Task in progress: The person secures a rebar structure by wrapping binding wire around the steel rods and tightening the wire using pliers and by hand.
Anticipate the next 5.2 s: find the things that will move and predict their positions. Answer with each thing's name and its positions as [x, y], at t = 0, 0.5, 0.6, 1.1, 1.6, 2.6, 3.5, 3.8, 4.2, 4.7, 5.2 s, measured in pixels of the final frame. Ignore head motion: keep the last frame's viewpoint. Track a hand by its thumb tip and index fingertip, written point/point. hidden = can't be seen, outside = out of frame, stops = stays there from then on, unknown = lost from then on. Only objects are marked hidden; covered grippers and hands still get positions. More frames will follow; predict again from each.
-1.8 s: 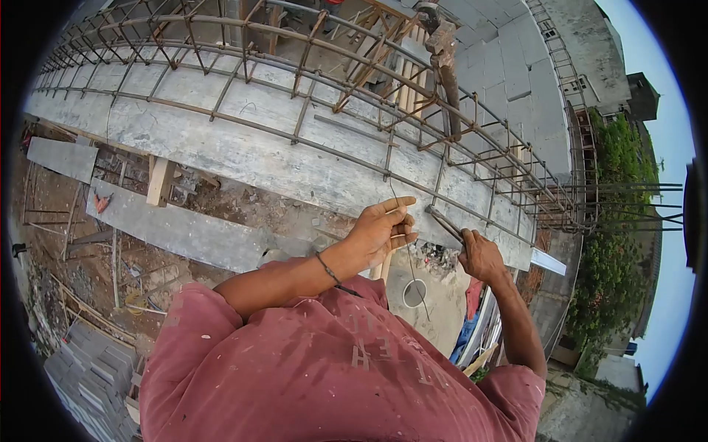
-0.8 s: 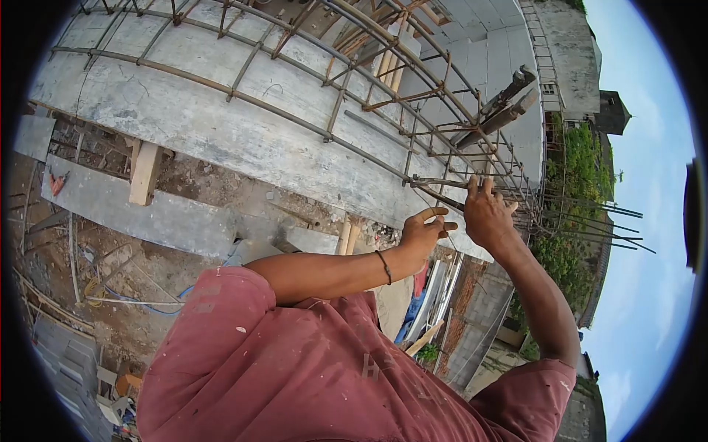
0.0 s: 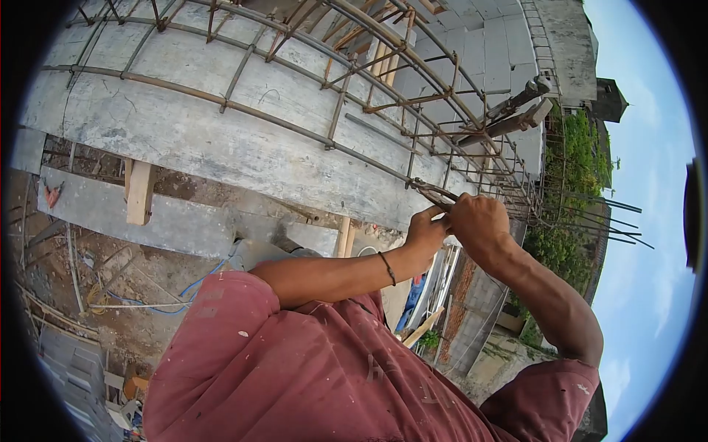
metal pincer pliers: [440, 197] [446, 196] [445, 195] [450, 206] [448, 202] [456, 199] [445, 206] [411, 228] [386, 234] [396, 236] [396, 249]
left hand: [453, 218]/[457, 213] [450, 199]/[454, 203] [449, 195]/[452, 199] [438, 172]/[444, 183] [439, 165]/[444, 179] [440, 166]/[442, 180] [446, 179]/[446, 193] [428, 218]/[423, 203] [401, 221]/[403, 205] [393, 175]/[398, 165] [382, 168]/[390, 165]
right hand: [464, 220]/[471, 213] [479, 205]/[478, 203] [479, 205]/[478, 202] [459, 227]/[469, 227] [463, 210]/[475, 227] [478, 214]/[491, 187] [448, 246]/[458, 237] [386, 262]/[393, 247] [374, 287]/[370, 241] [388, 287]/[388, 258] [389, 294]/[391, 266]

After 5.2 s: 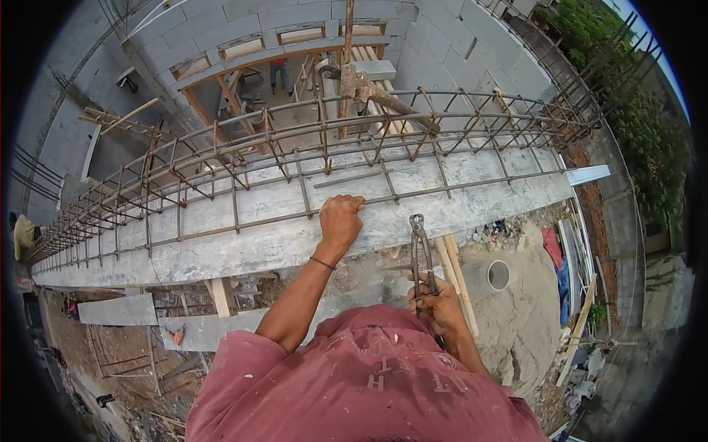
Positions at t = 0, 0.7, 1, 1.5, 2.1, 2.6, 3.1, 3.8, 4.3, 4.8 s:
metal pincer pliers: [421, 257] [388, 250] [397, 238] [504, 197] [519, 227] [483, 178] [488, 168] stops
thin binding wire: hidden hidden hidden [497, 232] [575, 201] [580, 199] [537, 217] [499, 207] [487, 177] [453, 180]
left hand: [355, 205]/[362, 198] [376, 232]/[389, 220] [374, 221]/[385, 212] [492, 191]/[491, 180] [526, 210]/[516, 207] [472, 167]/[470, 162] [511, 186]/[506, 183] [456, 199]/[456, 197] [453, 189]/[445, 187] [433, 176]/[430, 167]
right hand: [421, 301]/[411, 275] [398, 288]/[396, 268] [428, 254]/[430, 239] [496, 249]/[483, 260] [575, 197]/[567, 202] [585, 203]/[578, 205] [539, 213]/[534, 222] [500, 201]/[496, 196] [499, 185]/[494, 183] [479, 178]/[472, 177]

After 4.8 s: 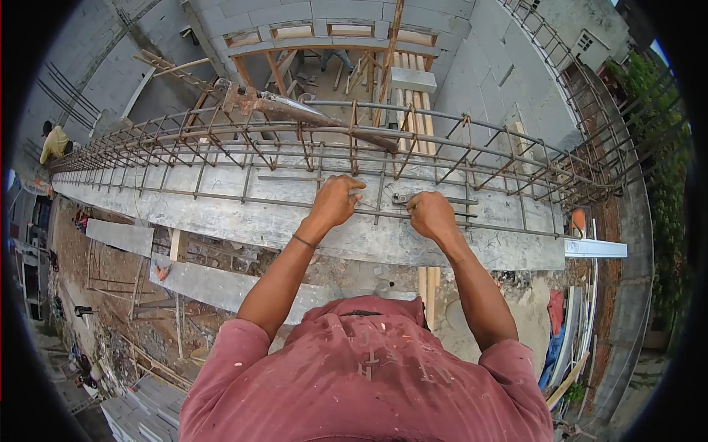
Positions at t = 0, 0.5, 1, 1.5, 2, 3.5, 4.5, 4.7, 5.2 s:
thin binding wire: [384, 206] [384, 207] [378, 209] [386, 214] [385, 218] [379, 212] [386, 227] [384, 223] [380, 223]
left hand: [360, 196]/[362, 186] [357, 204]/[357, 201] [366, 203]/[362, 206] [381, 209]/[383, 215] [386, 230]/[382, 218] [370, 199]/[365, 204] [382, 253]/[380, 238] [372, 216]/[366, 199] [379, 217]/[372, 211]
right hand: [419, 212]/[412, 209] [408, 211]/[403, 209] [395, 211]/[390, 210] [397, 217]/[397, 219] [393, 216]/[388, 206] [397, 209]/[398, 211] [389, 225]/[390, 212] [386, 227]/[388, 212] [383, 228]/[393, 215]

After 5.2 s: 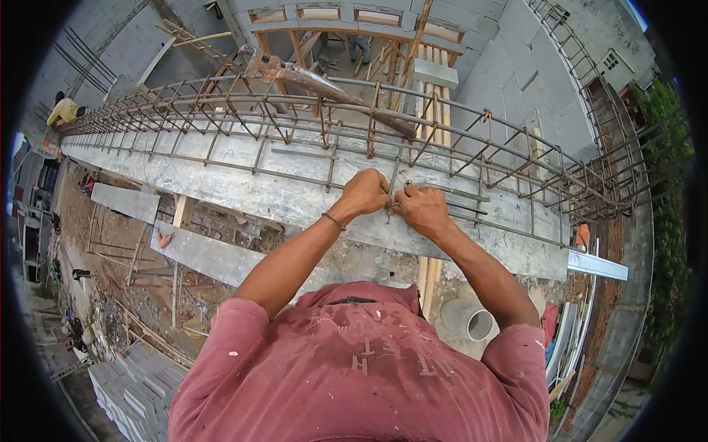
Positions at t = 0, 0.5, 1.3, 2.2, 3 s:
thin binding wire: [391, 208] [387, 207] [388, 200] [387, 196] [397, 195]
left hand: [390, 202]/[383, 195] [388, 206]/[382, 192] [365, 207]/[366, 202] [379, 199]/[378, 190] [391, 196]/[391, 187]
right hand: [393, 213]/[405, 201] [393, 213]/[407, 203] [404, 209]/[410, 203] [399, 206]/[397, 198] [407, 201]/[406, 190]

